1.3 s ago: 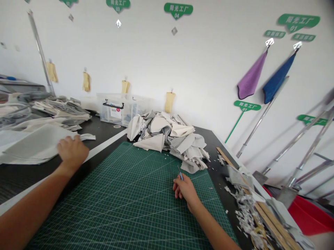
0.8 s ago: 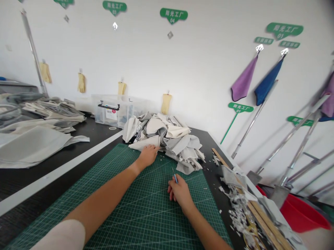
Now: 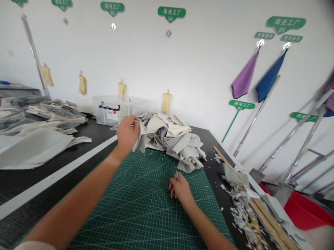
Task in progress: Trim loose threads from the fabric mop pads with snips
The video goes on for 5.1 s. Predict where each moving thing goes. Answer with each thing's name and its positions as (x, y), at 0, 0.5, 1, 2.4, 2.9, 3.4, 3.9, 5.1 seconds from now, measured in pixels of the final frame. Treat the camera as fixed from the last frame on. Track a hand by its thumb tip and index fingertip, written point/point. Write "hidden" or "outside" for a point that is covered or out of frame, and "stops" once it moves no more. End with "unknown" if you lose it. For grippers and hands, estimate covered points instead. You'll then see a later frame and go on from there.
blue-handled thread snips: (177, 176) (182, 162) (187, 164) (190, 170) (177, 211) (200, 192) (259, 140) (186, 167)
off-white ribbed fabric mop pad: (140, 138) (159, 173) (162, 174) (160, 215) (158, 219) (157, 214) (172, 191) (150, 209)
left hand: (136, 123)/(139, 121) (154, 149)/(159, 150) (162, 154)/(166, 154) (144, 206)/(154, 193) outside/(146, 224) (133, 189)/(137, 192) (121, 125)/(129, 127) (132, 165)/(132, 165)
right hand: (172, 179)/(174, 180) (171, 164)/(178, 167) (172, 170)/(181, 169) (186, 178)/(187, 174) (185, 239)/(173, 213) (186, 199)/(194, 198) (224, 153)/(240, 154) (175, 171)/(183, 170)

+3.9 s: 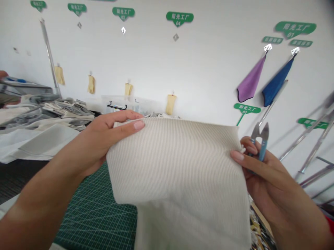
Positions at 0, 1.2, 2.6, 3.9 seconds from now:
blue-handled thread snips: (260, 141) (190, 167) (186, 166) (190, 168)
off-white ribbed fabric mop pad: (183, 181) (155, 204) (151, 205) (152, 205)
left hand: (140, 123)/(143, 125) (139, 162)/(138, 162) (175, 167)/(174, 167) (177, 169)/(176, 170)
right hand: (228, 152)/(243, 154) (179, 169)/(187, 169) (178, 168)/(183, 170) (180, 168)/(187, 170)

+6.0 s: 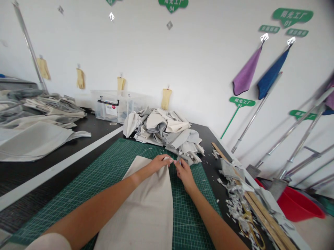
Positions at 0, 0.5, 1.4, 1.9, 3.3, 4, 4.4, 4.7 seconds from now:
blue-handled thread snips: (180, 161) (174, 160) (172, 162) stops

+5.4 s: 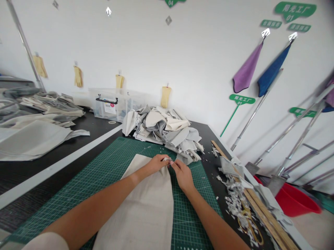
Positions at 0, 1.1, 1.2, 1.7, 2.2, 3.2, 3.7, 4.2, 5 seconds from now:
blue-handled thread snips: (173, 162) (173, 161) (173, 161) (173, 162) (176, 161) (183, 163) (193, 167) (188, 161) (164, 159)
off-white ribbed fabric mop pad: (144, 203) (144, 204) (144, 204) (144, 204) (145, 204) (145, 202) (152, 201) (154, 201) hidden
left hand: (170, 161)/(170, 165) (170, 161)/(169, 166) (170, 161)/(169, 166) (171, 161)/(170, 166) (172, 161)/(172, 164) (160, 164)/(161, 160) (143, 160)/(141, 158) (158, 157)/(157, 159) unknown
right hand: (173, 161)/(173, 169) (173, 162)/(172, 167) (173, 162)/(173, 167) (173, 162)/(173, 168) (178, 158)/(175, 163) (181, 162)/(180, 163) (193, 171)/(194, 173) (188, 162)/(188, 165) (162, 156)/(161, 160)

